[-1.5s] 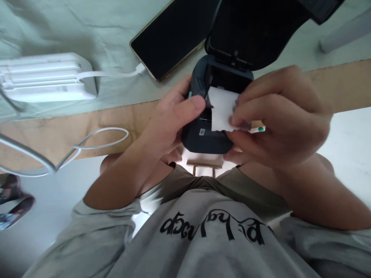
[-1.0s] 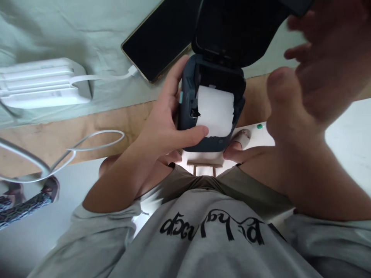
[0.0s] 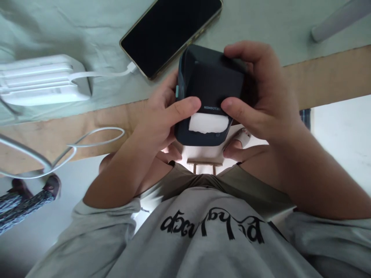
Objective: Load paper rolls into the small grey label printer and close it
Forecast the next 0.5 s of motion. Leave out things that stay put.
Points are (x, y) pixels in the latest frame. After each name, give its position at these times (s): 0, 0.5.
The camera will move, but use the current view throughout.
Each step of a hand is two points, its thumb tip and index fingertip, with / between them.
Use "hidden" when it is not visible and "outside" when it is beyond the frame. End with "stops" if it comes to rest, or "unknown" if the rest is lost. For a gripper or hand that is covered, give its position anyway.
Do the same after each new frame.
small grey label printer: (209, 94) (210, 87)
left hand: (205, 91)/(205, 69) (179, 59)/(211, 65)
right hand: (226, 109)/(227, 52) (236, 100)/(232, 46)

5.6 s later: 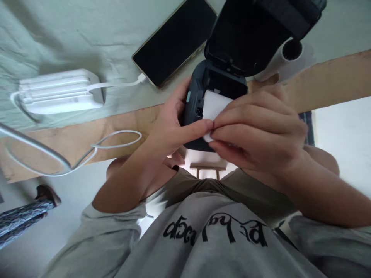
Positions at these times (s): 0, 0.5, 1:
white paper roll: (217, 110) (218, 113) (212, 129)
left hand: (211, 127)/(211, 81) (208, 132)/(203, 66) (203, 92)/(207, 76)

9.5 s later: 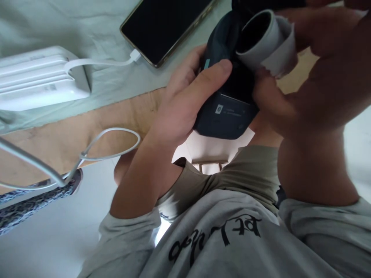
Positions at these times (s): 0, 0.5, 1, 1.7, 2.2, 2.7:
small grey label printer: (232, 77) (238, 77) (242, 70) (238, 75) stops
left hand: (224, 62)/(235, 47) (237, 94)/(236, 42) (232, 100)/(237, 34) (244, 72)/(232, 62) (197, 45)/(209, 67) (206, 36)/(226, 63)

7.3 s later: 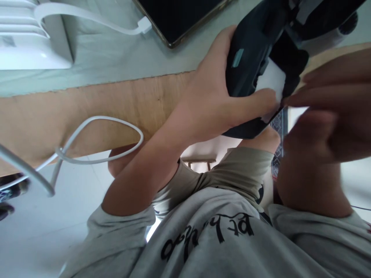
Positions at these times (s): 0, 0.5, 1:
small grey label printer: (264, 68) (264, 67) (271, 63)
white paper roll: (271, 83) (271, 82) (261, 99)
left hand: (269, 92)/(274, 32) (260, 94)/(261, 38) (271, 86)/(276, 33)

